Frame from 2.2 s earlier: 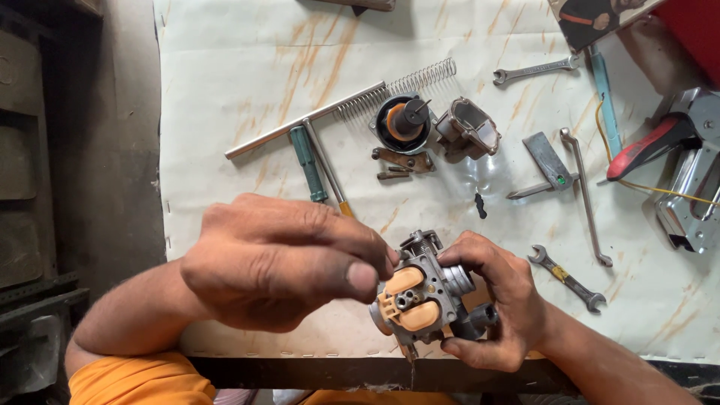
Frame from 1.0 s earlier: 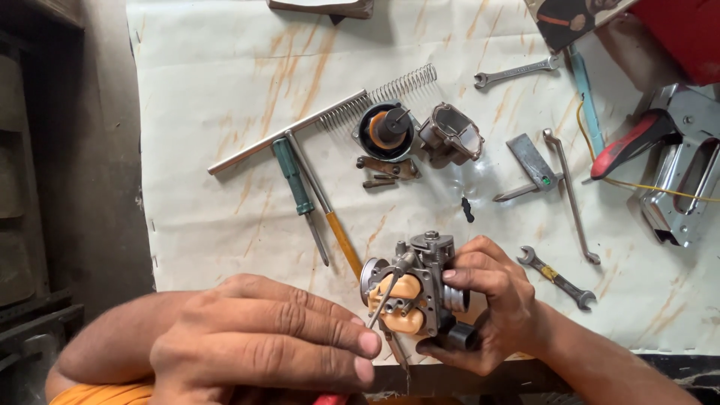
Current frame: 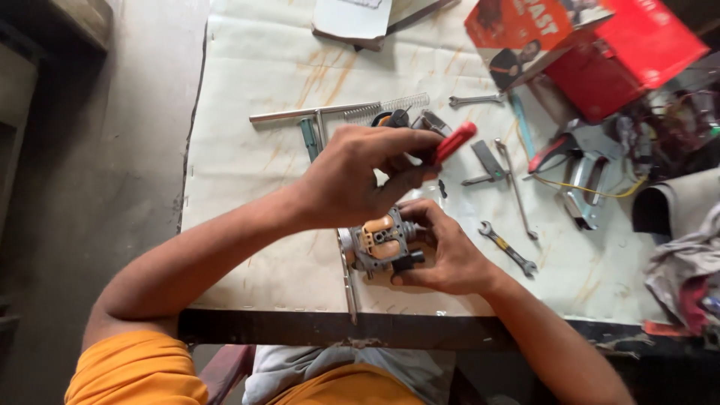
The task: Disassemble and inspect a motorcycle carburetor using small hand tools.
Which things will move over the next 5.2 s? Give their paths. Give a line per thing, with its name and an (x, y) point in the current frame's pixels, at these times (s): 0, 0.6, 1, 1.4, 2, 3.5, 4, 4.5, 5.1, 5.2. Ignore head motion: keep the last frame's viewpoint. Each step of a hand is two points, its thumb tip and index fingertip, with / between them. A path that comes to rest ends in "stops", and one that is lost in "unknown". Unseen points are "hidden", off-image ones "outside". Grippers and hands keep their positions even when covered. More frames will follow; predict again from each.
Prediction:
metal carburetor body: (380, 242) (390, 238) (391, 225) (365, 218) (379, 221) stops
red-handled screwdriver: (443, 152) (435, 175) (454, 194) (465, 204) (488, 197) (484, 204) (487, 205) (488, 210) (485, 200) (485, 207)
left hand: (420, 173)/(440, 141) (407, 226)/(399, 149) (380, 267)/(370, 207) (370, 250)/(350, 202) (382, 256)/(354, 202) (381, 262)/(356, 201) (381, 263)/(356, 204) (377, 268)/(353, 207) (382, 271)/(358, 204) (384, 269)/(357, 204)
right hand: (399, 281)/(400, 216) (419, 172)/(436, 162) (463, 190)/(473, 186) (498, 193)/(489, 191) (513, 185)/(502, 193) (510, 206)/(499, 198) (506, 209)/(497, 200) (521, 208)/(510, 193) (501, 206)/(510, 189) (510, 209)/(509, 193)

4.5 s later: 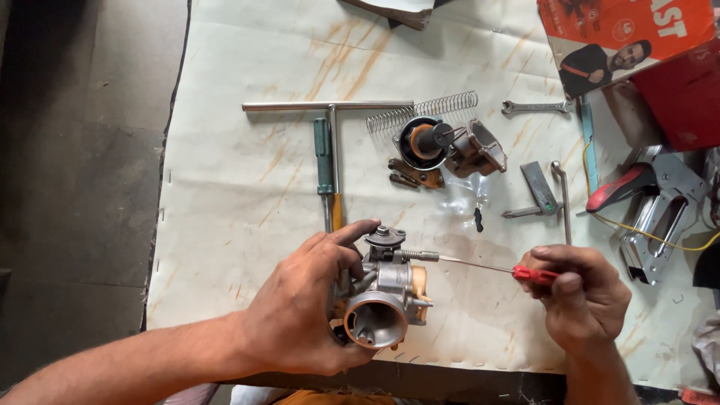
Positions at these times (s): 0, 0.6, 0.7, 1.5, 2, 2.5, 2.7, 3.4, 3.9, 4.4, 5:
left hand: (372, 338)/(352, 266) (378, 345)/(358, 264) (380, 342)/(358, 264) (380, 343)/(356, 268) (379, 345)/(356, 270) (383, 347)/(357, 272) (381, 344)/(355, 269) (380, 343)/(355, 269) (381, 347)/(355, 271) stops
right hand: (558, 281)/(545, 256) (535, 278)/(551, 261) (544, 281)/(546, 259) (547, 278)/(546, 251) (558, 284)/(555, 255) (542, 276)/(578, 253) (554, 281)/(562, 250) (545, 276)/(554, 244) (538, 281)/(545, 260) (532, 282)/(555, 262) (543, 284)/(557, 259)

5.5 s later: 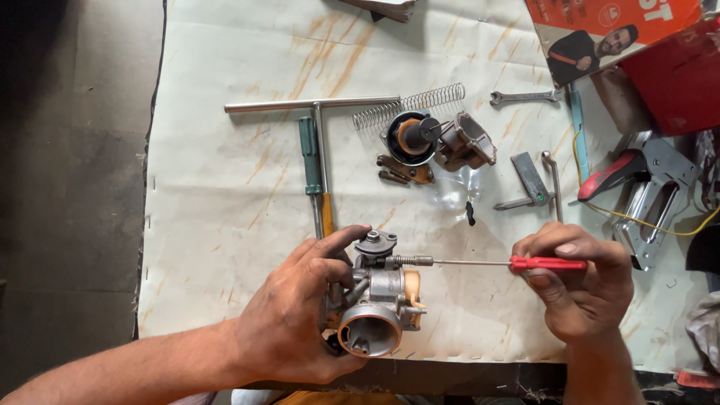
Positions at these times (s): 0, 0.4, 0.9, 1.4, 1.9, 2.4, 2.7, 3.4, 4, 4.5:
right hand: (537, 273)/(558, 242) (547, 274)/(554, 244) (554, 279)/(550, 242) (540, 280)/(560, 245) (533, 276)/(558, 245) (524, 271)/(562, 244) (533, 278)/(556, 237) (532, 269)/(557, 245) stops

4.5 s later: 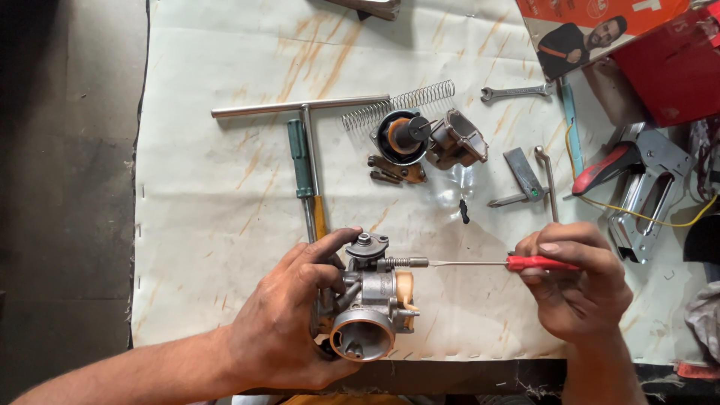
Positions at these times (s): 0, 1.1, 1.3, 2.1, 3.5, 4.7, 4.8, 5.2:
red-handled screwdriver: (507, 262) (508, 264) (504, 266) (505, 263) (505, 260) (507, 257) (506, 256) (495, 236)
right hand: (522, 269)/(547, 240) (530, 275)/(554, 241) (538, 280)/(540, 245) (519, 271)/(533, 245) (521, 265)/(535, 242) (520, 260)/(548, 233) (512, 259)/(545, 238) (500, 244)/(501, 229)

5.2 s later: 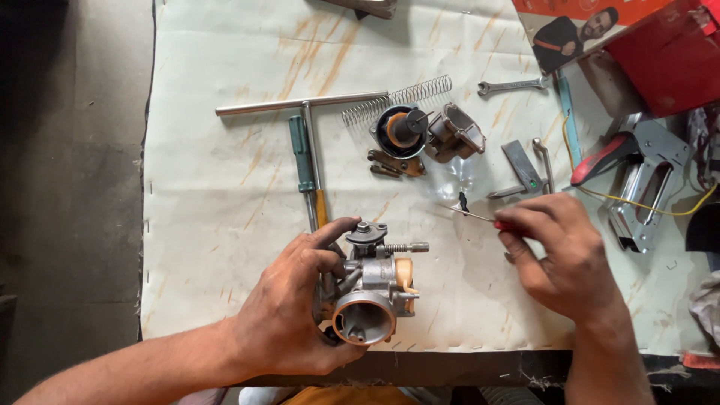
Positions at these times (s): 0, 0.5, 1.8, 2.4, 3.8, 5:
metal carburetor body: (370, 285) (384, 300) (378, 302) (381, 306) (387, 291) (366, 288)
red-handled screwdriver: (497, 224) (485, 254) (481, 247) (474, 250) (476, 267) (514, 296)
mixture screw with small spring: (406, 247) (406, 247) (440, 227) (429, 224) (433, 239) (442, 229)
left hand: (366, 334)/(337, 264) (381, 348)/(351, 277) (370, 353)/(351, 285) (371, 353)/(356, 286) (368, 339)/(377, 244) (377, 313)/(350, 241)
right hand: (503, 232)/(502, 217) (464, 262)/(473, 231) (455, 239)/(463, 227) (446, 245)/(458, 228) (468, 262)/(466, 256) (522, 277)/(513, 254)

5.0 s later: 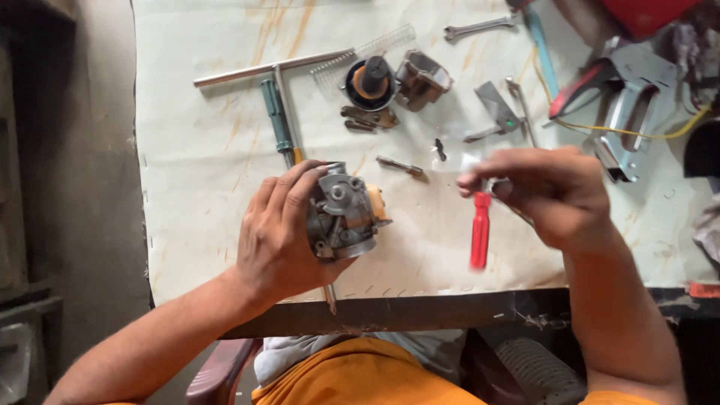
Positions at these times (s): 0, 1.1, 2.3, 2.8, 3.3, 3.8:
metal carburetor body: (343, 214) (347, 205) (373, 219) (370, 215) stops
red-handled screwdriver: (481, 208) (448, 371) (510, 309) (503, 302) (507, 311) (523, 323)
left hand: (360, 242)/(319, 166) (349, 239)/(319, 174) (371, 272)/(352, 177) stops
right hand: (488, 190)/(476, 168) (454, 331)/(461, 323) (537, 322)/(543, 300) (524, 305)/(531, 287) (513, 309)/(529, 283) (546, 336)/(555, 310)

